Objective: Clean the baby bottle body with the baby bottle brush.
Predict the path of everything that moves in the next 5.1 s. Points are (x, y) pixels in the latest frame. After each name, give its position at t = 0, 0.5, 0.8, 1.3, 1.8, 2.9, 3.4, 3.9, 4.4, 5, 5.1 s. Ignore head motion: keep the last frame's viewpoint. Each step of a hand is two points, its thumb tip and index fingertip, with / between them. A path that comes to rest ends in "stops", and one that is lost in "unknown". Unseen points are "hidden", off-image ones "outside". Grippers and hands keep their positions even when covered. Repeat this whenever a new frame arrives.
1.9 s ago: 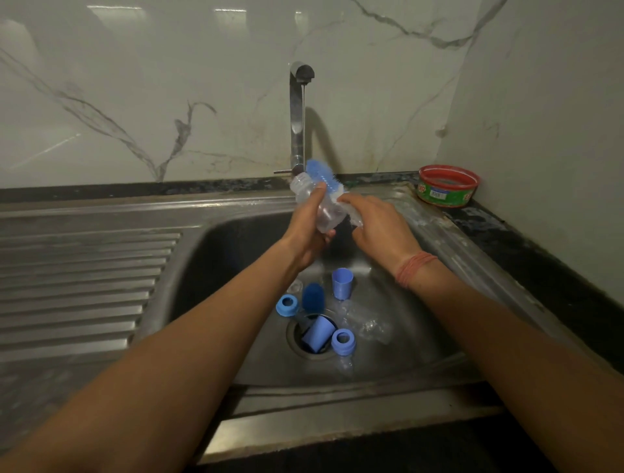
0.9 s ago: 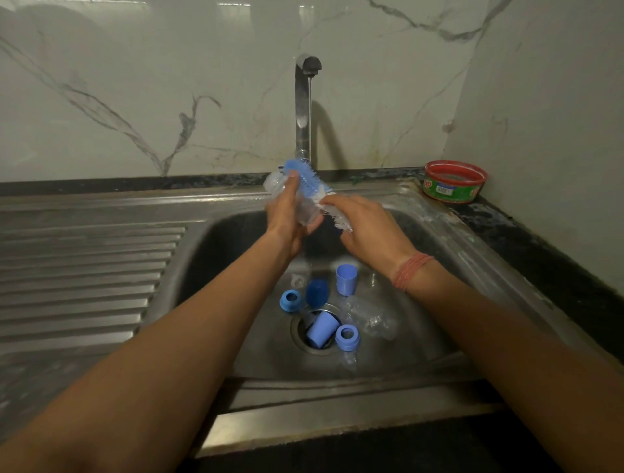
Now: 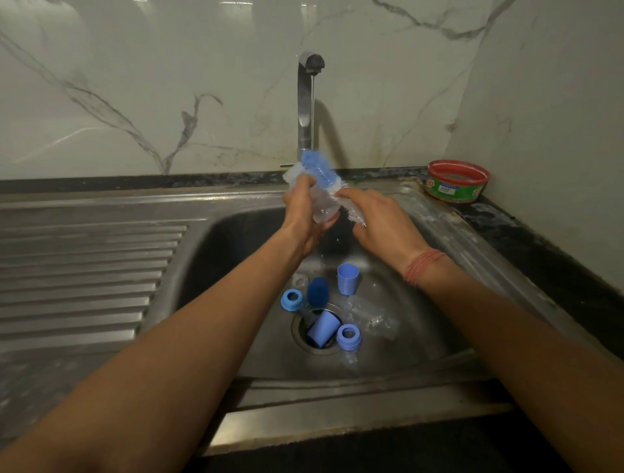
clear baby bottle body: (316, 197) (328, 198) (294, 194) (309, 189) (280, 188) (314, 208) (312, 210) (316, 202) (317, 185) (313, 187) (316, 190)
blue and white bottle brush: (335, 187) (344, 182) (325, 194) (338, 185) (366, 188) (359, 209) (350, 208) (350, 203) (357, 195) stops
left hand: (314, 181)/(316, 183) (327, 180)/(338, 185) (300, 177)/(297, 187) (326, 159)/(315, 187) (297, 195)/(273, 183) (321, 228)/(321, 192) (297, 182)/(298, 194) (304, 178)/(311, 189) (297, 166)/(310, 169) (295, 173)/(304, 176) (300, 171)/(308, 183)
right hand: (360, 225)/(337, 190) (365, 217)/(347, 183) (349, 229)/(324, 195) (362, 219)/(343, 184) (394, 197)/(383, 176) (377, 209)/(370, 194) (365, 210)/(359, 198) (366, 204)/(359, 189) (370, 198)/(365, 184) (369, 194)/(365, 184) (371, 194)/(364, 180)

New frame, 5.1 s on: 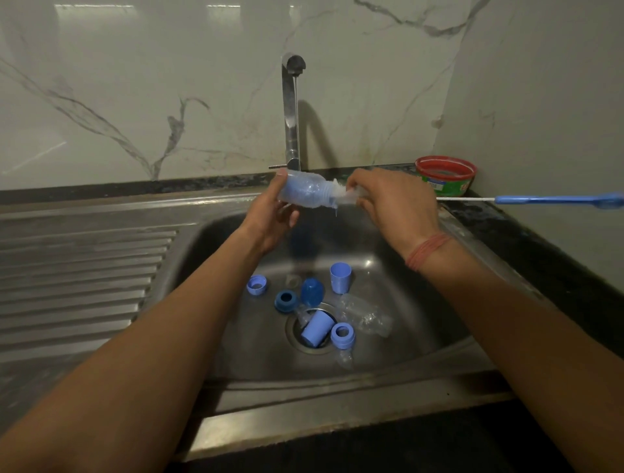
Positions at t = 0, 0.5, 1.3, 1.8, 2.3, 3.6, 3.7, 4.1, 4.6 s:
clear baby bottle body: (304, 190) (306, 198) (305, 204) (306, 206) (306, 203) (307, 205) (304, 202) (306, 205) (307, 207)
blue and white bottle brush: (341, 194) (345, 204) (342, 206) (342, 207) (344, 205) (339, 206) stops
left hand: (287, 173)/(296, 184) (292, 193)/(297, 187) (290, 183)/(294, 188) (293, 189)/(297, 196) (292, 186)/(296, 193) (298, 186)/(303, 198) (296, 187)/(297, 191) (296, 186)/(299, 195) (297, 186)/(302, 202)
right hand: (358, 192)/(350, 179) (357, 199)/(353, 186) (358, 204)/(349, 191) (355, 205)/(350, 191) (359, 202)/(352, 189) (357, 204)/(346, 191) (357, 206)/(350, 197) (357, 204)/(347, 192) (358, 202)/(345, 190)

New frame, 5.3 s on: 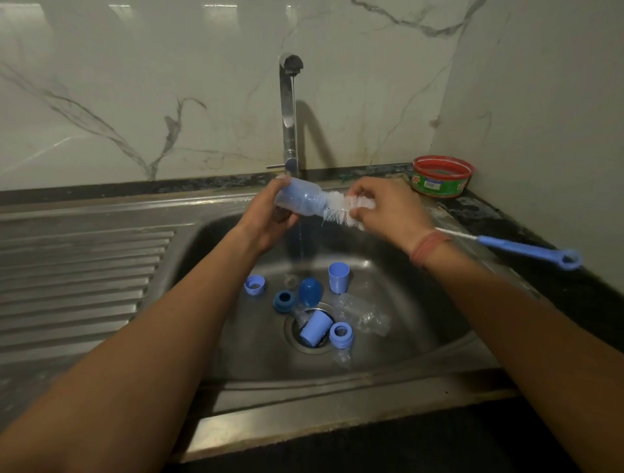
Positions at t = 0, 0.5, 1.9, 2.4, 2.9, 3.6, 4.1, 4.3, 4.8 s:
clear baby bottle body: (300, 197) (299, 201) (304, 193) (304, 193) (303, 193) (299, 198) (298, 203) (295, 193) (276, 192)
left hand: (290, 182)/(295, 186) (286, 183)/(292, 190) (286, 176)/(295, 186) (284, 177)/(294, 184) (286, 175)/(294, 184) (287, 185)/(294, 190) (287, 190)/(290, 195) (282, 180)/(288, 182) (256, 170)/(269, 184)
right hand: (352, 210)/(347, 198) (351, 206)/(344, 195) (359, 200)/(348, 184) (358, 199)/(346, 185) (357, 197)/(350, 185) (352, 207)/(347, 196) (354, 210)/(342, 197) (351, 219)/(347, 210) (358, 196)/(348, 183)

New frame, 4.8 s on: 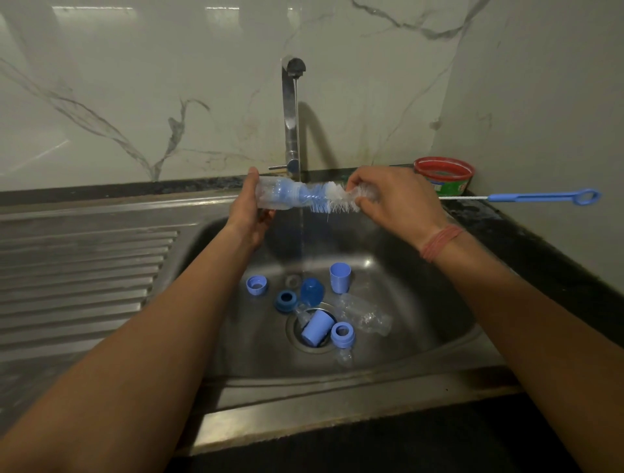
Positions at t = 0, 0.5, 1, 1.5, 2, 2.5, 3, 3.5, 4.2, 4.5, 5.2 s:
clear baby bottle body: (278, 193) (272, 192) (280, 190) (315, 237) (300, 198) (324, 200) (309, 189) (304, 192) (300, 209) stops
blue and white bottle brush: (338, 197) (356, 204) (366, 186) (362, 195) (369, 186) (347, 183) (344, 186) (363, 182) (365, 179) stops
left hand: (259, 171)/(271, 185) (254, 169)/(256, 182) (273, 182)/(273, 189) (319, 249)/(327, 214) (288, 189)/(288, 200) (321, 187)/(331, 198) (319, 173)/(331, 183) (318, 190)/(304, 191) (311, 216)/(290, 202) stops
right hand: (359, 196)/(350, 184) (373, 203)/(366, 193) (384, 189)/(382, 179) (379, 200)/(376, 187) (386, 189)/(384, 178) (358, 196)/(359, 176) (352, 200)/(353, 181) (374, 192)/(376, 175) (378, 188)/(380, 172) stops

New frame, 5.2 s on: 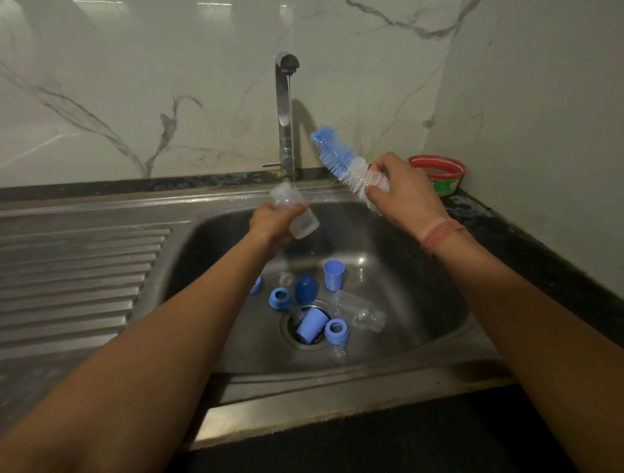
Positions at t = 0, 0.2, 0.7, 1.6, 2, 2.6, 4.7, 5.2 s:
left hand: (308, 217)/(286, 204) (306, 221)/(284, 207) (307, 220)/(286, 205) (305, 219)/(286, 205) (293, 234)/(285, 203) (285, 225)/(308, 198) unknown

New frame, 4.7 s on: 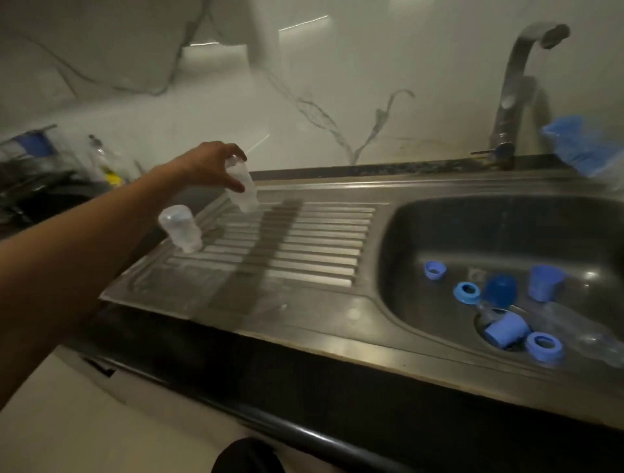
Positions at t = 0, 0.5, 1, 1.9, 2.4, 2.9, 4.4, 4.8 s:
blue and white bottle brush: hidden hidden hidden hidden hidden hidden (602, 183) (562, 193)
clear baby bottle body: (583, 334) (583, 334) (583, 334) (583, 334) (583, 334) (583, 334) (497, 225) (479, 191)

